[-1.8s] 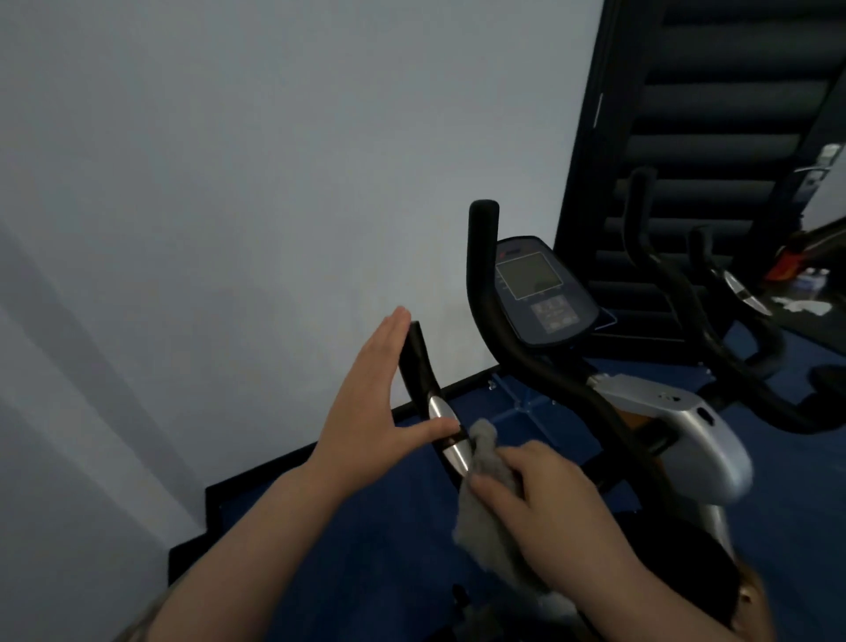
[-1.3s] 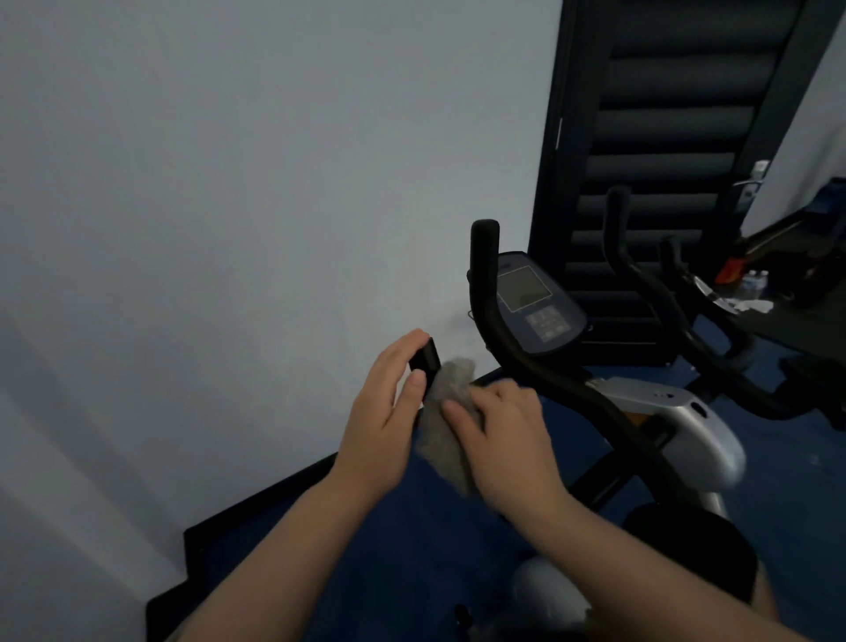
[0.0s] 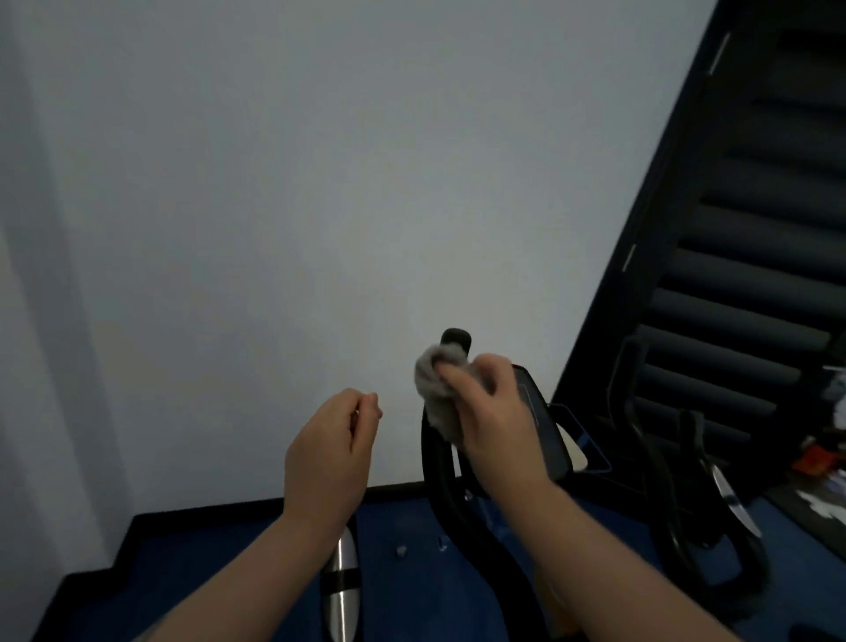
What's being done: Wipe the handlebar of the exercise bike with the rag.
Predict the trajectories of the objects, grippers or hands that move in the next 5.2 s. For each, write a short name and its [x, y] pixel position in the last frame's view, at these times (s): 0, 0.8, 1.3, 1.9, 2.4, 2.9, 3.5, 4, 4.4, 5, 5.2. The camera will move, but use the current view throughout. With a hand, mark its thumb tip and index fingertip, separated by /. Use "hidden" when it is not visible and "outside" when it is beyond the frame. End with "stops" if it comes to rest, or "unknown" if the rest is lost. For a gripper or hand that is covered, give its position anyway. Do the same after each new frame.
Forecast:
gray rag: [443, 387] [472, 381] [463, 365] [443, 403] [431, 424] [414, 420] [418, 406] [409, 419] [408, 433] [465, 408] [456, 366]
left hand: [368, 397]/[374, 427] [368, 397]/[368, 426] [371, 396]/[368, 426] [368, 397]/[363, 427] [369, 395]/[364, 428] [362, 399]/[365, 431] [367, 400]/[365, 438] [367, 401]/[359, 439] stops
right hand: [453, 404]/[439, 371] [469, 343]/[498, 309] [468, 338]/[482, 344] [433, 385]/[456, 390] [423, 415]/[430, 410] [412, 416]/[413, 418] [420, 444]/[406, 429] [418, 442]/[402, 426] [405, 443]/[393, 438] [471, 375]/[483, 380] [455, 350]/[472, 350]

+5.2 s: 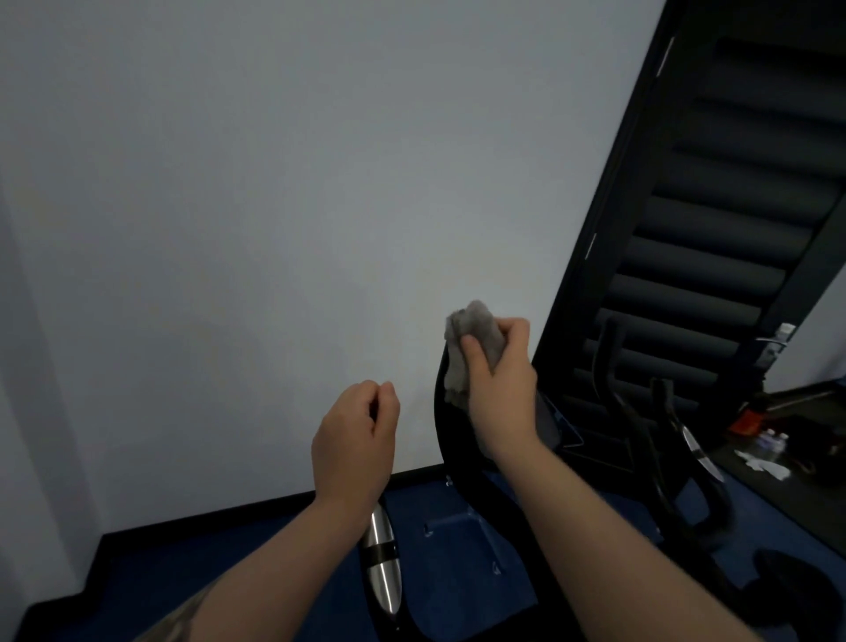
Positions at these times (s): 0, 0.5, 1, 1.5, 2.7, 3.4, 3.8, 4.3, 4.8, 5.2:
gray rag: [469, 348] [479, 352] [472, 370] [447, 409] [497, 419] [488, 469] [480, 456] [520, 508] [548, 528] [531, 514]
left hand: [384, 385]/[380, 426] [383, 384]/[380, 426] [383, 382]/[381, 422] [383, 382]/[380, 422] [381, 381]/[378, 419] [401, 448]/[385, 421] [428, 506]/[408, 462] [434, 517]/[440, 521] [448, 521]/[443, 534] [442, 520]/[441, 533]
right hand: [467, 333]/[484, 332] [475, 338]/[488, 344] [462, 363]/[479, 366] [442, 418]/[448, 404] [491, 401]/[499, 404] [484, 484]/[483, 471] [479, 458]/[486, 457] [512, 505]/[511, 494] [528, 522]/[550, 536] [527, 490]/[540, 497]

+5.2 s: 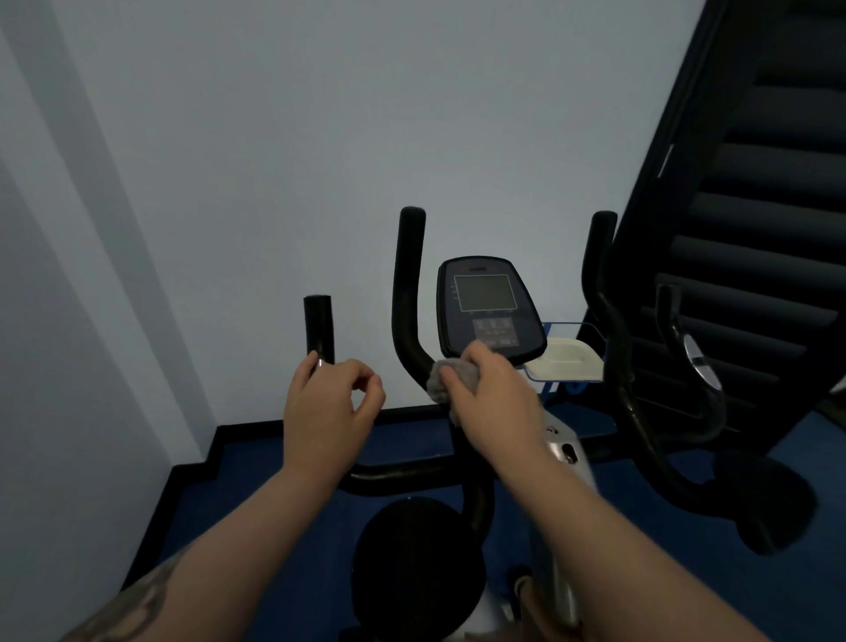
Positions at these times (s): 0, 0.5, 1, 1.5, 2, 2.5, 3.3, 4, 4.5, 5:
gray rag: [449, 380] [446, 383] [459, 397] [465, 428] [467, 445] [477, 458] [471, 417] [467, 438] [447, 386] [425, 323]
left hand: [370, 378]/[373, 390] [372, 376]/[372, 391] [367, 376]/[370, 392] [364, 372]/[369, 393] [362, 373]/[368, 391] [356, 370]/[364, 392] stops
right hand: [447, 360]/[462, 367] [441, 374]/[457, 380] [461, 379]/[476, 404] [447, 433]/[456, 430] [449, 459]/[461, 450] [461, 460]/[471, 454] [460, 409]/[469, 403] [455, 432]/[473, 428] [435, 375]/[449, 367] [414, 316]/[422, 309]

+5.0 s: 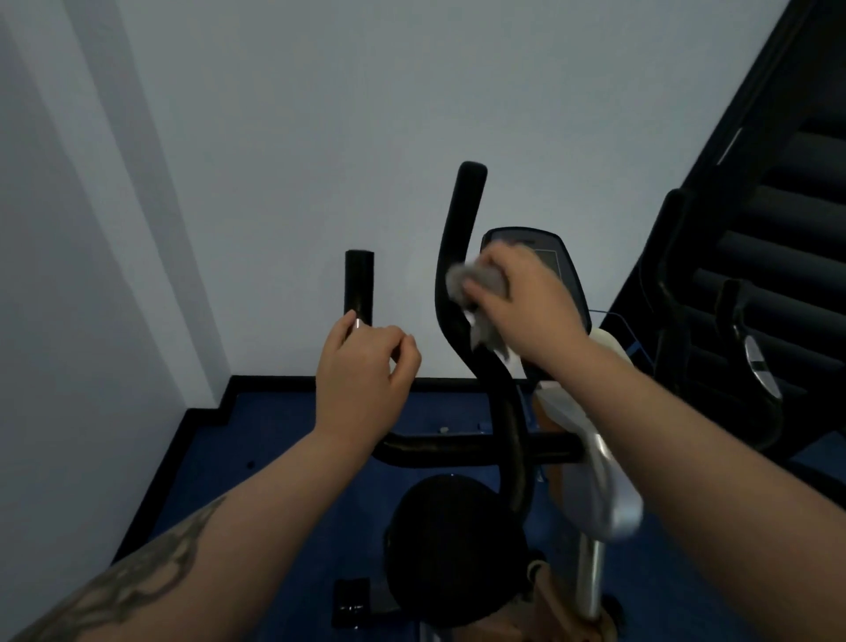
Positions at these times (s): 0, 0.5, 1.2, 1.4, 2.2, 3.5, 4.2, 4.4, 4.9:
gray rag: [476, 293] [462, 247] [453, 317] [466, 306] [519, 414] [488, 392] [519, 387] [471, 333] [470, 330]
right hand: [465, 284]/[474, 277] [451, 238]/[457, 230] [441, 322]/[440, 311] [449, 298]/[459, 297] [502, 418]/[511, 418] [477, 400]/[482, 385] [495, 373]/[513, 373] [462, 327]/[474, 326] [471, 319]/[487, 339]

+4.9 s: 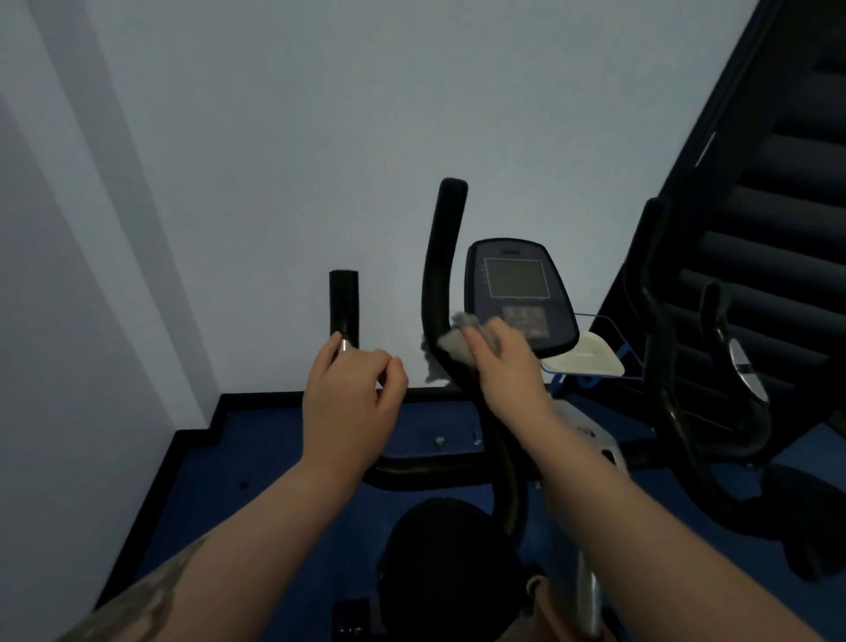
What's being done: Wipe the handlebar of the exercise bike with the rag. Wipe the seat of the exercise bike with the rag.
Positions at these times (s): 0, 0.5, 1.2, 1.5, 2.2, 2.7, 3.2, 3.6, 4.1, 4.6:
gray rag: [457, 344] [425, 307] [424, 216] [422, 332] [508, 441] [429, 444] [115, 604] outside outside outside
left hand: [382, 356]/[382, 392] [382, 351]/[381, 388] [379, 350]/[378, 388] [380, 350]/[379, 387] [375, 355]/[383, 386] [370, 386]/[393, 407] [72, 555]/[143, 485] outside outside outside
right hand: [457, 332]/[474, 353] [418, 321]/[422, 310] [421, 216]/[426, 208] [413, 323]/[427, 318] [495, 463]/[510, 462] [416, 439]/[429, 429] [160, 546]/[153, 512] outside/[86, 593] outside outside

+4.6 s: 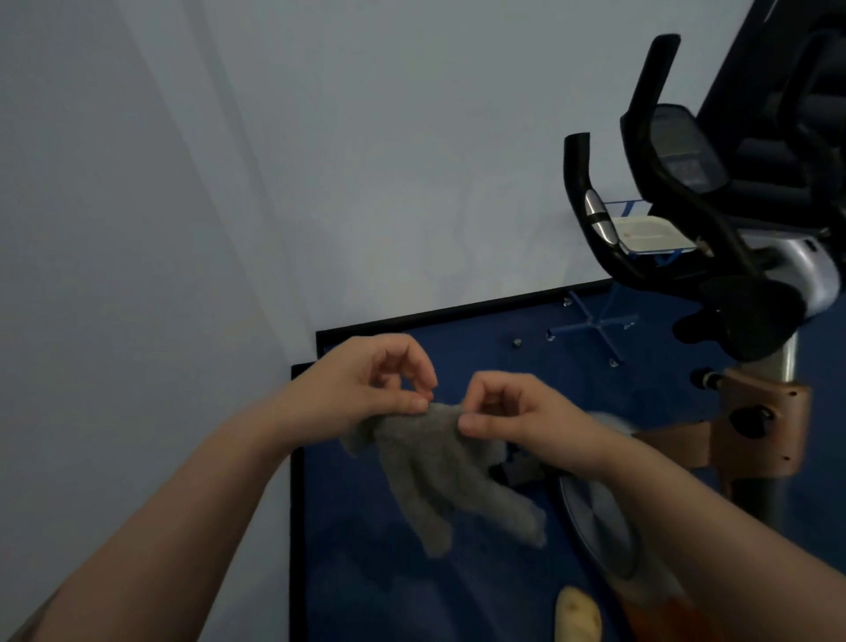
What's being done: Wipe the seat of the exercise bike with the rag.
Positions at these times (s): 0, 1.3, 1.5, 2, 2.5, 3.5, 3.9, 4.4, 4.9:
gray rag: [443, 463] [461, 438] [467, 429] [488, 423] [455, 447] [582, 562] outside outside hidden
left hand: [426, 404]/[432, 386] [461, 373]/[451, 374] [455, 376]/[432, 366] [478, 445]/[482, 438] [448, 416]/[451, 393] [526, 524]/[529, 515] outside outside unknown
right hand: [453, 422]/[466, 424] [445, 425]/[472, 392] [477, 398]/[475, 370] [529, 340]/[513, 317] [488, 508]/[449, 471] [599, 559]/[599, 549] outside outside unknown

